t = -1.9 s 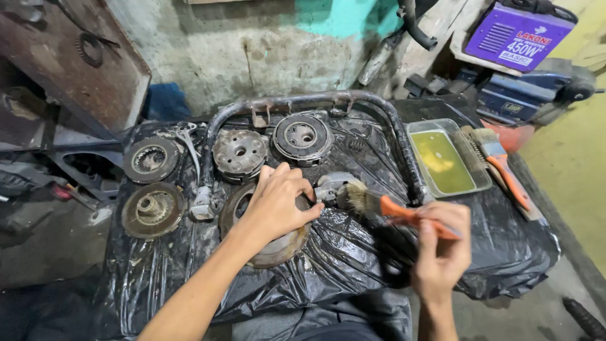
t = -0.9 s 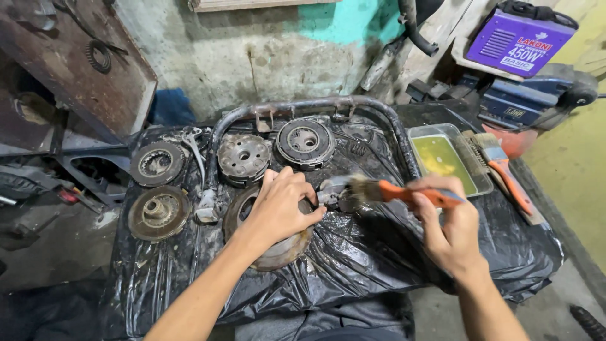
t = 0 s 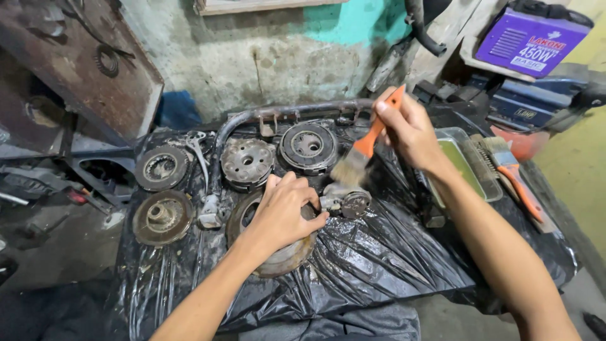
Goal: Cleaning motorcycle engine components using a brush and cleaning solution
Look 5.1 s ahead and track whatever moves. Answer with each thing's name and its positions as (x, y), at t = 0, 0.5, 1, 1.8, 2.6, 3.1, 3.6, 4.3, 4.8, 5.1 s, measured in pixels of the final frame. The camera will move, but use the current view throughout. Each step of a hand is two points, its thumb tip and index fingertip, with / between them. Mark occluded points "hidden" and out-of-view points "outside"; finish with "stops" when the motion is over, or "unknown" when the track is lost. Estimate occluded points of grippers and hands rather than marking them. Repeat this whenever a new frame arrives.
orange-handled paintbrush: (366, 142) (377, 139) (391, 141) (385, 148) (382, 145) (381, 141) (383, 148) (386, 163) (387, 168) (388, 160)
left hand: (328, 218)/(312, 213) (327, 217)/(312, 212) (329, 210)/(319, 202) (344, 206)/(335, 193) (347, 199)/(339, 192) (346, 198)/(338, 191) (344, 200)/(332, 192) stops
right hand: (381, 106)/(376, 114) (392, 104)/(386, 111) (376, 119)/(373, 128) (404, 127)/(388, 131) (411, 107)/(405, 108) (411, 102)/(405, 104) (411, 107)/(401, 111) (424, 132)/(418, 139) (416, 140)/(415, 147) (422, 117)/(415, 123)

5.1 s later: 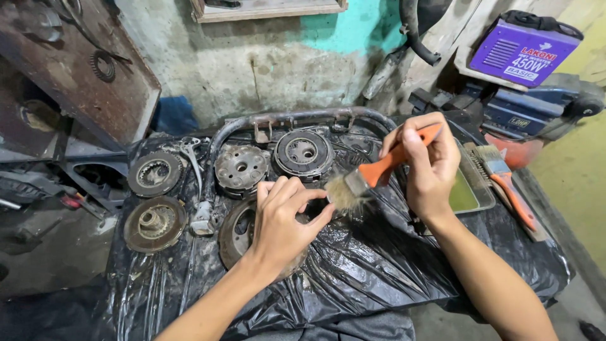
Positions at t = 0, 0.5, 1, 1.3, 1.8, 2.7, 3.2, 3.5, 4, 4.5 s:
orange-handled paintbrush: (379, 169) (379, 163) (390, 153) (371, 190) (386, 170) (378, 162) (379, 161) (378, 161) (377, 162) (383, 161)
left hand: (333, 205)/(324, 199) (336, 208)/(326, 200) (334, 209)/(327, 199) (335, 208)/(327, 199) (334, 208)/(328, 200) (333, 211)/(322, 201) (322, 209)/(316, 207) (317, 204)/(312, 205) (303, 193)/(295, 158) (333, 208)/(327, 199)
right hand: (411, 127)/(405, 132) (415, 121)/(407, 126) (433, 111)/(423, 115) (380, 154)/(376, 162) (421, 123)/(407, 131) (412, 124)/(405, 128) (412, 126)/(405, 130) (411, 126)/(406, 129) (410, 125)/(404, 130) (417, 123)/(412, 127)

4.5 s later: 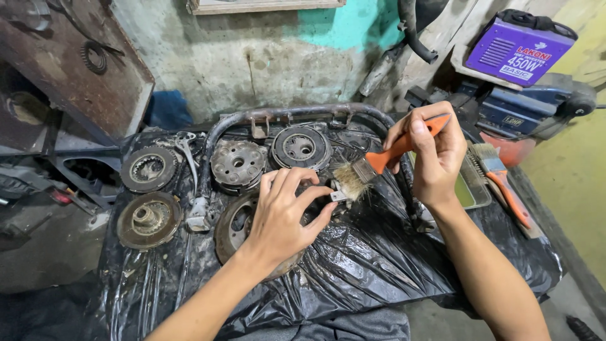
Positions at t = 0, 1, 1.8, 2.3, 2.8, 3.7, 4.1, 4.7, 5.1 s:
orange-handled paintbrush: (384, 157) (391, 207) (397, 202) (407, 205) (406, 192) (403, 187) (408, 191) (401, 186) (401, 190)
left hand: (332, 205)/(327, 195) (333, 204)/(325, 193) (325, 210)/(321, 200) (327, 215)/(321, 204) (328, 217)/(323, 206) stops
right hand: (420, 120)/(414, 124) (433, 191)/(428, 193) (446, 185)/(437, 182) (467, 187)/(455, 185) (465, 183)/(456, 181) (458, 183)/(453, 181) (455, 185)/(452, 183) (451, 181)/(443, 181) (455, 183)/(447, 182)

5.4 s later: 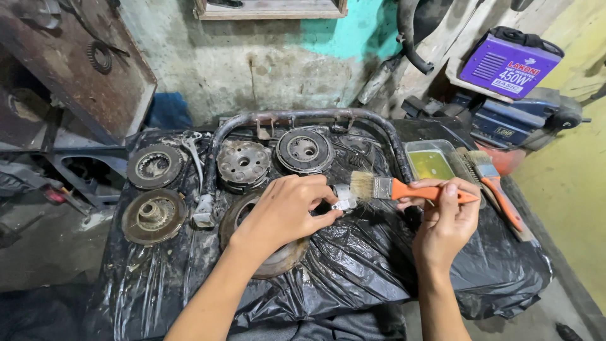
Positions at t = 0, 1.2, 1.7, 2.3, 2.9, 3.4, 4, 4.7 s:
orange-handled paintbrush: (407, 190) (380, 142) (378, 145) (372, 147) (375, 151) (365, 146) (369, 153) (371, 156)
small silver metal housing with lever: (344, 199) (346, 192) (345, 192) (347, 195) (344, 200) (338, 206) (339, 194) (357, 197)
left hand: (336, 215)/(330, 207) (334, 202)/(327, 193) (334, 202)/(328, 195) (332, 201)/(328, 197) (332, 208)/(326, 199) (317, 226)/(314, 217) (315, 201)/(312, 193) (353, 206)/(347, 192)
right hand: (458, 186)/(452, 185) (412, 101)/(405, 106) (404, 105)/(398, 108) (402, 110)/(395, 114) (402, 108)/(394, 114) (400, 110)/(389, 114) (384, 120)/(378, 126) (381, 120)/(373, 127)

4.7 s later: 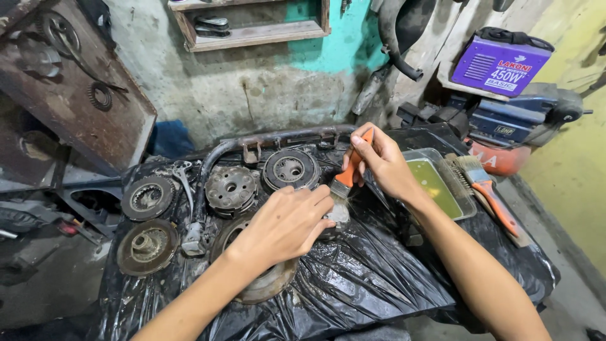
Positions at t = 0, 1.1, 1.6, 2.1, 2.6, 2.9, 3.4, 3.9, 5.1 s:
orange-handled paintbrush: (348, 172) (346, 187) (336, 181) (343, 190) (349, 196) (340, 202) (338, 204) (337, 208) (342, 218)
small silver metal housing with lever: (336, 215) (311, 217) (313, 219) (319, 237) (310, 234) (310, 238) stops
left hand: (332, 225)/(327, 210) (302, 198)/(294, 197) (300, 205)/(286, 201) (310, 219)/(292, 220) (300, 207)/(294, 213) (303, 213)/(296, 213) (303, 213)/(294, 214) stops
right hand: (355, 137)/(349, 144) (355, 150)/(349, 157) (343, 147)/(338, 156) (345, 147)/(341, 159) (346, 155)/(342, 165) (340, 160)/(335, 170) (339, 160)/(334, 171) (337, 164)/(330, 174) (368, 188)/(374, 194)

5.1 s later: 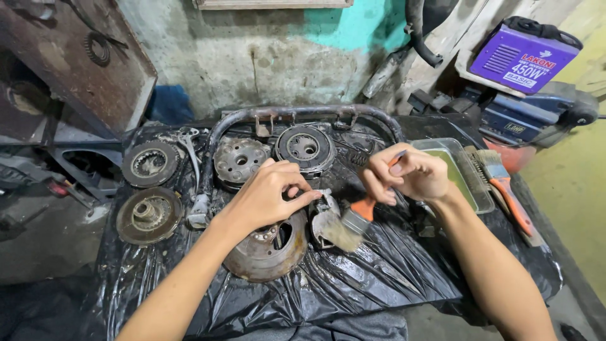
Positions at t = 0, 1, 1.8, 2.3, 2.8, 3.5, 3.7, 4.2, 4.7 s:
orange-handled paintbrush: (366, 205) (363, 199) (359, 188) (365, 182) (372, 190) (367, 189) (359, 195) (353, 194) (359, 209)
right hand: (399, 175)/(404, 181) (400, 167)/(404, 175) (400, 163)/(404, 170) (412, 154)/(412, 165) (410, 156)/(414, 165) (403, 157)/(405, 168) (394, 163)/(397, 174) (391, 164)/(395, 175) (389, 176)/(395, 185)

